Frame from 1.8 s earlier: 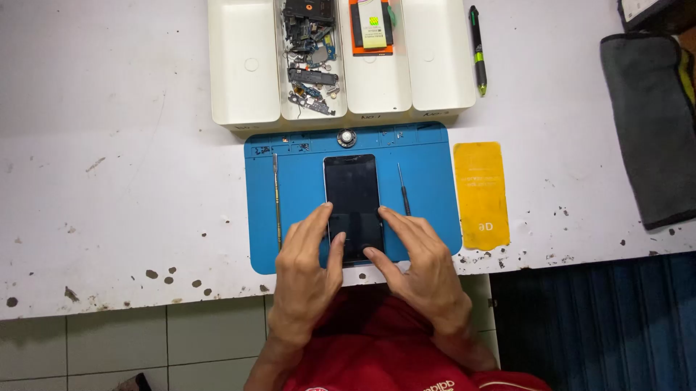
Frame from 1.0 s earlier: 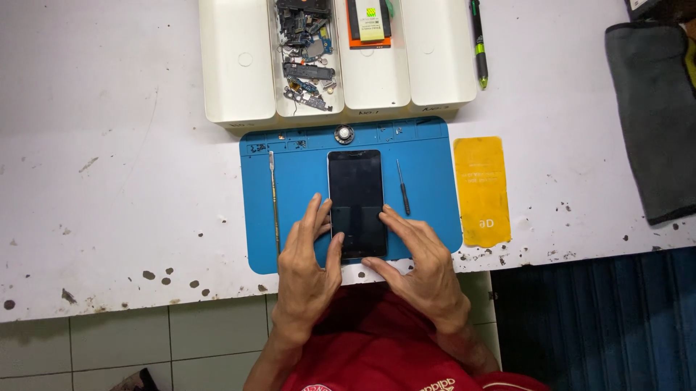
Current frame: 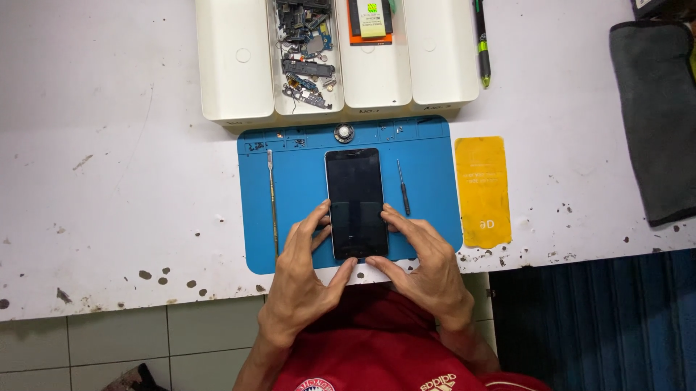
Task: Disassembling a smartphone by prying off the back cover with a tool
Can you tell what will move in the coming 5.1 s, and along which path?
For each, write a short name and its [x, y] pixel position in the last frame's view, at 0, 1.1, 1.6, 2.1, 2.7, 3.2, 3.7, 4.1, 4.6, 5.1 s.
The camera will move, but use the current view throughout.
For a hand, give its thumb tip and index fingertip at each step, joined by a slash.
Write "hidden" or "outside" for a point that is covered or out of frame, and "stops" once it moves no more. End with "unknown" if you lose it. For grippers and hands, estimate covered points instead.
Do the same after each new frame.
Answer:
left hand: [355, 259]/[327, 204] [276, 222]/[268, 212] [326, 223]/[336, 188] [326, 209]/[332, 161] [331, 216]/[332, 160] [327, 215]/[332, 163] [332, 228]/[329, 167] [333, 236]/[330, 167] [343, 215]/[326, 177] [347, 213]/[350, 159]
right hand: [368, 262]/[385, 211] [458, 204]/[470, 188] [455, 207]/[468, 188] [426, 220]/[439, 193] [375, 236]/[363, 155] [378, 233]/[365, 155] [390, 246]/[370, 146] [390, 258]/[365, 154] [364, 200]/[374, 141] [373, 170]/[370, 122]

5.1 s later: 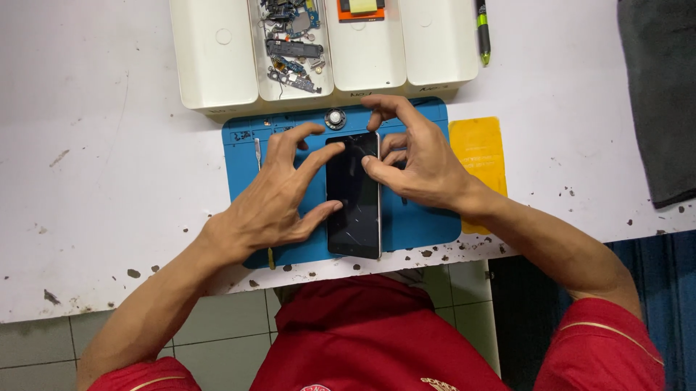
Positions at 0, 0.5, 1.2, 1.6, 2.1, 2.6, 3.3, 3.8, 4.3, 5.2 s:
silver smartphone with black screen: [353, 195] [348, 197] [338, 190] [341, 189] [342, 191] [346, 194] [357, 199] [361, 201] [360, 195] [344, 198]
left hand: [340, 204]/[341, 147] [344, 203]/[350, 159] [317, 184]/[322, 140] [313, 190]/[315, 125] [317, 192]/[314, 127] [321, 192]/[318, 129] [343, 194]/[333, 133] [346, 202]/[320, 179] [332, 195]/[346, 189] [321, 170]/[337, 163]
right hand: [366, 158]/[361, 106] [354, 171]/[349, 104] [350, 156]/[345, 122] [355, 157]/[347, 119] [362, 159]/[351, 131] [361, 164]/[350, 136] [363, 195]/[345, 148] [383, 254]/[345, 190] [379, 203]/[368, 198] [376, 193]/[359, 188]

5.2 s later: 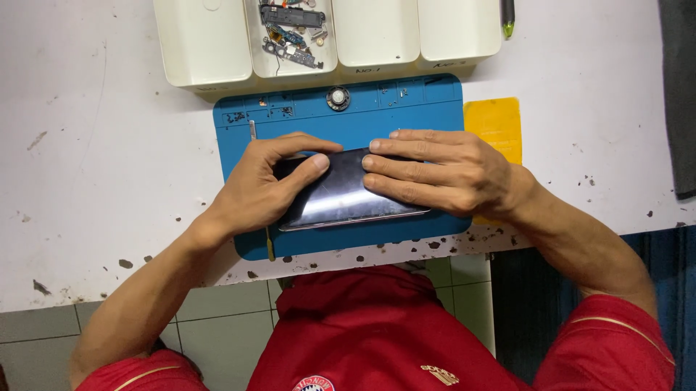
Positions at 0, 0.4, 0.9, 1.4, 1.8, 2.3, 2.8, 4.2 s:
silver smartphone with black screen: [350, 189] [356, 181] [355, 181] [356, 181] [356, 177] [364, 175] [361, 176] [359, 163]
left hand: [325, 160]/[342, 150] [327, 206]/[345, 174] [326, 193]/[349, 176] [324, 189]/[348, 174] [321, 181]/[338, 155] [344, 207]/[344, 140] [336, 210]/[351, 141] [335, 198]/[349, 128]
right hand: [385, 185]/[367, 181] [399, 189]/[375, 162] [391, 181]/[373, 171] [389, 185]/[373, 176] [394, 183]/[383, 174] [391, 168]/[383, 172] [390, 185]/[375, 147] [279, 288]/[277, 258]

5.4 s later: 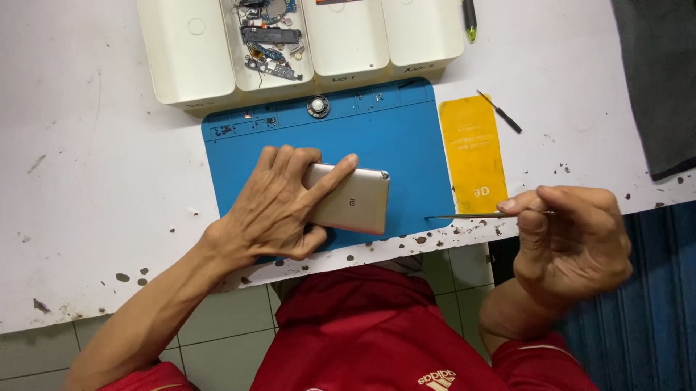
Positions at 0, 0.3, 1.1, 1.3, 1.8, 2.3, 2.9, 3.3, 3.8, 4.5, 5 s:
silver smartphone with black screen: [333, 198] [334, 187] [331, 197] [330, 197] [333, 194] [332, 192] [331, 202] [333, 198] [330, 186] [333, 173] [340, 171]
long gold metal pry tool: [502, 215] [479, 197] [495, 159] [494, 159] [509, 167] [491, 175] [477, 136] [509, 181] [517, 140] [465, 82] [491, 103]
left hand: [321, 220]/[352, 159] [326, 205]/[336, 150] [313, 178]/[307, 197] [324, 189]/[313, 196] [317, 186]/[311, 194] [320, 186]/[317, 195] [322, 193]/[330, 191] [316, 195]/[318, 193] [317, 191]/[321, 180] [318, 191]/[318, 165] [327, 189]/[325, 164]
right hand: [530, 206]/[548, 192] [446, 214]/[442, 196] [457, 169]/[456, 163] [458, 169]/[456, 161] [456, 178]/[459, 166] [422, 185]/[424, 179] [436, 166]/[422, 167] [448, 193]/[445, 181] [464, 156]/[457, 146] [412, 133]/[411, 118] [421, 144]/[419, 129]

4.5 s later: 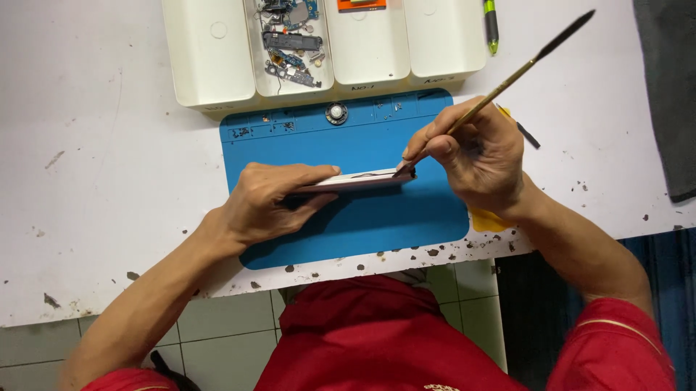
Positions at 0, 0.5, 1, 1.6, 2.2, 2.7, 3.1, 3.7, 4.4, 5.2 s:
silver smartphone with black screen: [348, 181] [356, 180] [354, 181] [357, 184] stops
long gold metal pry tool: [489, 98] [513, 118] [481, 104] [445, 90] [487, 104] [476, 136] [478, 138] [485, 157] [448, 141] [450, 120]
left hand: [332, 198]/[334, 173] [342, 198]/[341, 172] [340, 198]/[342, 176] [342, 199]/[344, 177] [341, 196]/[341, 177] [343, 197]/[342, 174] [346, 196]/[344, 173] [346, 196]/[344, 173] [341, 185]/[356, 177] [347, 196]/[351, 171]
right hand: [433, 147]/[432, 131] [441, 157]/[439, 142] [421, 153]/[420, 142] [411, 126]/[414, 128] [433, 146]/[430, 130] [411, 171]/[409, 150] [410, 171]/[409, 152] [409, 183]/[415, 162] [386, 166]/[391, 164] [394, 157]/[398, 148]

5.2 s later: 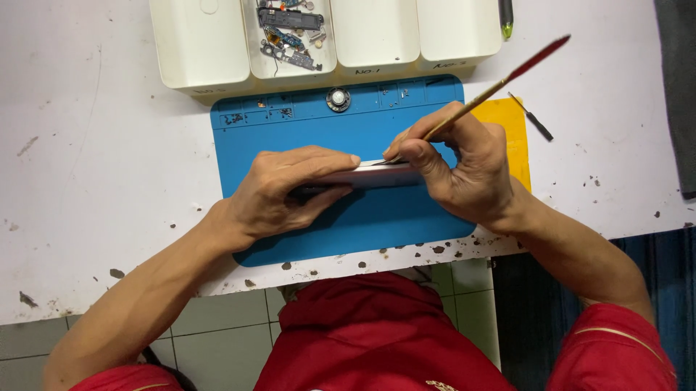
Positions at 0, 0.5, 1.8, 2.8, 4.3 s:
silver smartphone with black screen: [365, 176] [366, 174] [364, 166] [351, 173] [355, 174]
long gold metal pry tool: [470, 106] [494, 126] [440, 150] stops
left hand: [350, 191]/[355, 163] [347, 191]/[350, 165] [337, 186]/[344, 157] [324, 214]/[328, 138] [330, 212]/[328, 149]
right hand: [404, 149]/[408, 138] [419, 161]/[409, 146] [449, 164]/[446, 138] [392, 207]/[377, 136] [381, 206]/[379, 148]

